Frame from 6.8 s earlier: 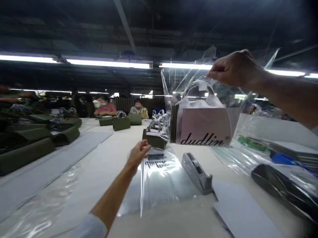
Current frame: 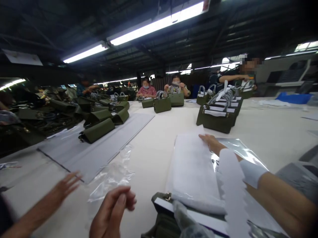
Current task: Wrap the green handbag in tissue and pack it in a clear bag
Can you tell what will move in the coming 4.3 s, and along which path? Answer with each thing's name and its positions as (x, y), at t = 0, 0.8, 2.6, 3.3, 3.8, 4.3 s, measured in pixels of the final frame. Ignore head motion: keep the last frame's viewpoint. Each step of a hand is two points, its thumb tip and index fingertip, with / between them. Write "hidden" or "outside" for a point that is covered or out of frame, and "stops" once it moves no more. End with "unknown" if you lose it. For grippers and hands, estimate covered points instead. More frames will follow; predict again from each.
green handbag: (191, 223) (191, 223) (169, 218) outside outside outside
white tissue sheet: (195, 171) (207, 161) outside outside hidden hidden
left hand: (123, 200)/(127, 187) (189, 126)/(174, 117) outside unknown
right hand: (197, 131)/(195, 132) (201, 135)/(197, 134) (223, 180)/(217, 190) unknown

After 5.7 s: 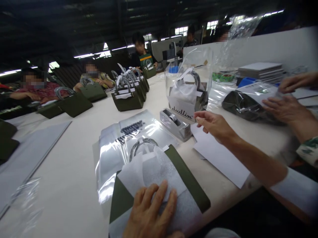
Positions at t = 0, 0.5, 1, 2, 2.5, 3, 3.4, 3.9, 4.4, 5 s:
green handbag: (159, 193) hidden hidden (144, 200) (149, 201) (145, 203) (138, 190) (144, 160) (144, 177) (139, 202)
white tissue sheet: (159, 185) hidden hidden (151, 187) (156, 189) (146, 192) (143, 171) (147, 152) (143, 166) (137, 203)
piece of clear tape: hidden (182, 123) (190, 139) (172, 198) (173, 199) hidden hidden hidden hidden hidden
right hand: (194, 122)/(192, 119) (179, 119)/(182, 121) (190, 137)/(195, 138) (172, 197)/(178, 194) (198, 194)/(202, 198) (119, 193)/(135, 153) (143, 163)/(141, 148) unknown

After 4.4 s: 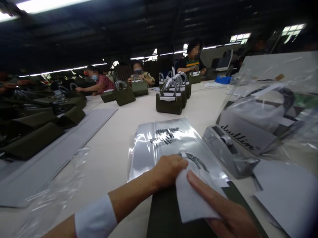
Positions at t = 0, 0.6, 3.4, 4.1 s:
green handbag: (199, 213) (204, 237) outside outside
white tissue sheet: (196, 195) (201, 237) outside (213, 236)
left hand: (184, 174)/(183, 172) outside outside outside
right hand: (209, 210)/(194, 179) (198, 233)/(175, 207) unknown

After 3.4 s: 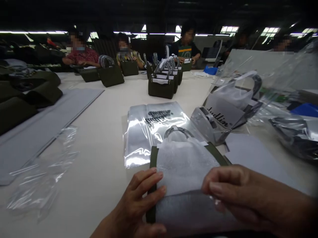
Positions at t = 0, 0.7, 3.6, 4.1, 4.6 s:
green handbag: (188, 185) (196, 182) (263, 154) stops
white tissue sheet: (186, 182) (196, 178) (266, 157) stops
clear branded plastic bag: (157, 129) (157, 129) (161, 133) (160, 136) (163, 140)
left hand: (163, 232)/(166, 191) (160, 225)/(166, 194) (147, 165)/(150, 165) (147, 169)/(142, 173) (158, 170)/(152, 173)

